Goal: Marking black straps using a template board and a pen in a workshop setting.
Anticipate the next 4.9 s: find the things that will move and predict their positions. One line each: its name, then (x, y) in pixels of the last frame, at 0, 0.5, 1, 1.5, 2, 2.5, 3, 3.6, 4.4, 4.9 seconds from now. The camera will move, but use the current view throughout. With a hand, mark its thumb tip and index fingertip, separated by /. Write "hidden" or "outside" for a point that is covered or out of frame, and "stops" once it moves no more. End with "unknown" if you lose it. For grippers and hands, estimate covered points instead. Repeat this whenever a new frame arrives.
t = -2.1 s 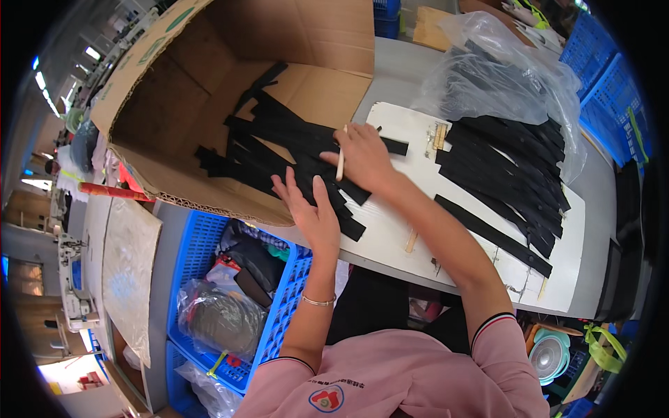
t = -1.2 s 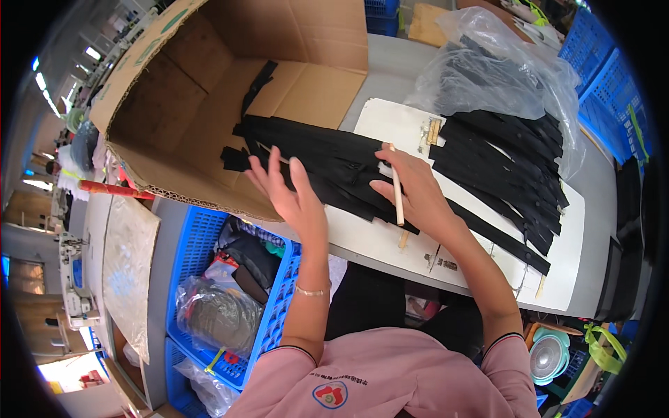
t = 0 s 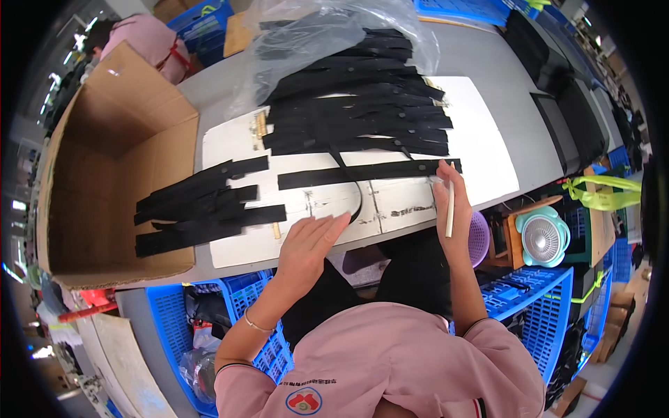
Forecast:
white marking pencil: (451, 204) (438, 183) (476, 230) (464, 227) (467, 228) (408, 211) (357, 203) (354, 206) (420, 189) (413, 191)
black zipper strap: (355, 188) (342, 208) (366, 210) (376, 207) (369, 208) (358, 209) (359, 210) (363, 209) (366, 209) (369, 207)
left hand: (322, 238)/(343, 216) (283, 248)/(300, 236) (283, 245)/(299, 235) (306, 248)/(313, 228) (320, 250)/(305, 224) (316, 247)/(305, 224) (322, 246)/(309, 225) (323, 247)/(310, 224) (316, 249)/(306, 226) (367, 223)/(365, 206)
right hand: (437, 186)/(444, 166) (426, 170)/(433, 150) (476, 201)/(479, 188) (453, 209)/(456, 196) (458, 205)/(459, 197) (376, 203)/(368, 190) (324, 208)/(324, 208) (323, 216)/(325, 220) (390, 188)/(386, 194) (385, 190)/(381, 194)

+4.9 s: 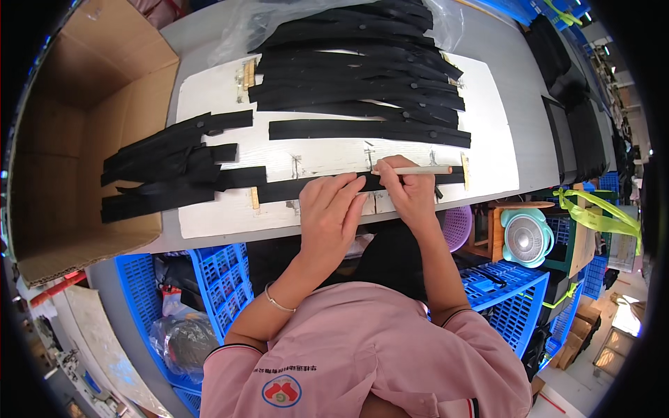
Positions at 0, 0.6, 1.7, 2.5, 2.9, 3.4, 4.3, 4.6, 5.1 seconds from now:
white marking pencil: (414, 170) (411, 174) (468, 163) (464, 167) (461, 170) (459, 168) (440, 138) (449, 187) (397, 219)
black zipper strap: (364, 182) (365, 181) (356, 184) (352, 183) (351, 183) (353, 181) (367, 117) stops
black zipper strap: hidden hidden hidden hidden hidden hidden (185, 186) (185, 186) (323, 189)
left hand: (359, 199)/(360, 180) (363, 188)/(364, 181) (428, 200)/(422, 189) (420, 182)/(421, 174) (419, 181)/(419, 176) (419, 179)/(419, 173) (233, 167)/(235, 162) (232, 183)/(228, 170) (376, 195)/(387, 172)
right hand: (383, 165)/(377, 167) (378, 174)/(379, 183) (445, 156)/(435, 165) (438, 160)/(433, 161) (438, 163)/(432, 167) (435, 170)/(431, 176) (422, 121)/(439, 113) (441, 163)/(451, 156) (382, 203)/(395, 188)

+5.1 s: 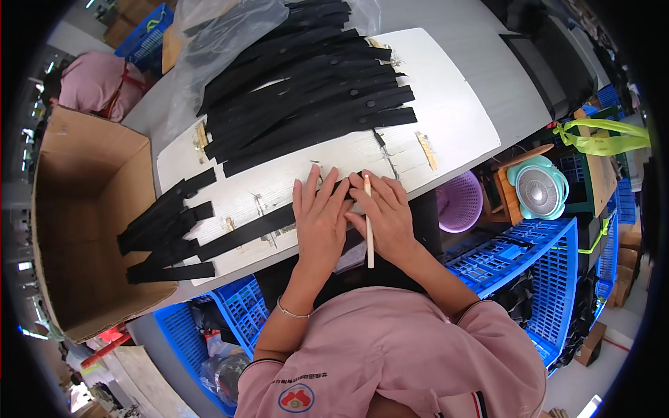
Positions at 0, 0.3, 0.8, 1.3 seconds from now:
white marking pencil: (369, 222) (426, 196) (429, 195) (312, 190)
black zipper strap: (282, 217) (326, 192) (314, 198) (308, 201)
left hand: (344, 204)/(347, 180) (313, 231)/(301, 203) (294, 242)/(268, 219) (299, 240)/(269, 217)
right hand: (351, 211)/(356, 193) (407, 186)/(413, 165) (416, 171)/(414, 156) (281, 200)/(280, 201)

